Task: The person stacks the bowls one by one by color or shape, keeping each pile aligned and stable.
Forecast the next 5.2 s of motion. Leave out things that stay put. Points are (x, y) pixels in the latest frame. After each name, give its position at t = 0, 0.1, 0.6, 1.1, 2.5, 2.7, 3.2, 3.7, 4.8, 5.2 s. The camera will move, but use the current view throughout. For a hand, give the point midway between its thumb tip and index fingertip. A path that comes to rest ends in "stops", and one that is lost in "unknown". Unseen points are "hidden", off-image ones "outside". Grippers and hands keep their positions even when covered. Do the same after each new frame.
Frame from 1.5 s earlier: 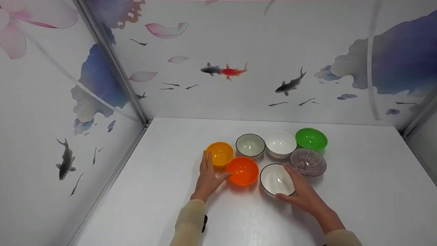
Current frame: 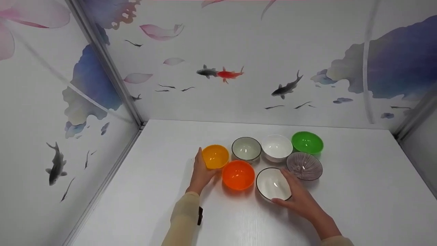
yellow plastic bowl: (215, 157) (215, 157) (215, 157) (216, 157) (214, 150) (214, 150) (215, 150) (218, 149) (224, 150) (228, 151)
left hand: (214, 158) (214, 158) (215, 158) (215, 159) (214, 154) (214, 153) (215, 152) (218, 152) (225, 153) (228, 154)

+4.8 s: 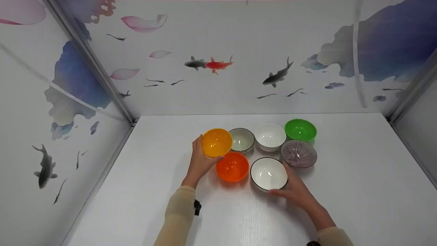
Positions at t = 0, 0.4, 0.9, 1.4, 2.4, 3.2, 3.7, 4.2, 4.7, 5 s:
yellow plastic bowl: (216, 143) (220, 143) (224, 145) (230, 146) (240, 152) (244, 157) (247, 158) (250, 160) (254, 161) (258, 163)
left hand: (217, 145) (220, 146) (225, 147) (231, 149) (239, 154) (243, 157) (246, 158) (249, 159) (253, 162) (256, 163)

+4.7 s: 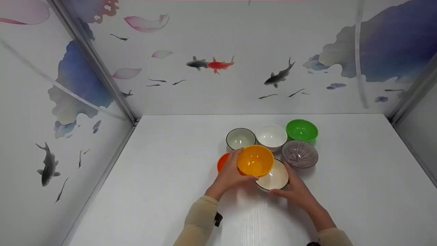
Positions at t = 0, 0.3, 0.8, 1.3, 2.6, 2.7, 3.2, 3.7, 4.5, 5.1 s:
yellow plastic bowl: (255, 161) (258, 163) (263, 167) (268, 171) (270, 172) stops
left hand: (254, 161) (257, 163) (261, 167) (266, 169) (268, 172) stops

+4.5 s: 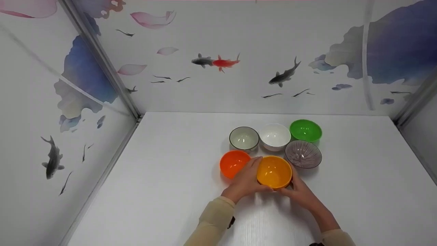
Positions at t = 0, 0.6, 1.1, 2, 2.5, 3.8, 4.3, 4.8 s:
left hand: (270, 172) (270, 172) (270, 172) (249, 161) (233, 162) (236, 167) stops

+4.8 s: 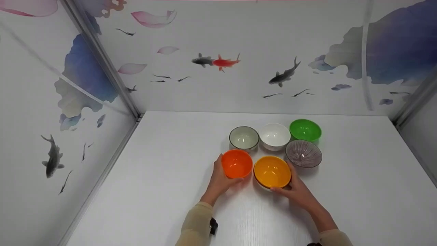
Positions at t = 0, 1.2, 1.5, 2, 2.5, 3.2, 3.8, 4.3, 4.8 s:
orange plastic bowl: (237, 164) (239, 162) (239, 160) (242, 158) (247, 157) (253, 158) (263, 161) (268, 165) (272, 168)
left hand: (235, 166) (238, 163) (239, 161) (241, 160) (247, 158) (253, 159) (262, 161) (267, 164) (269, 168)

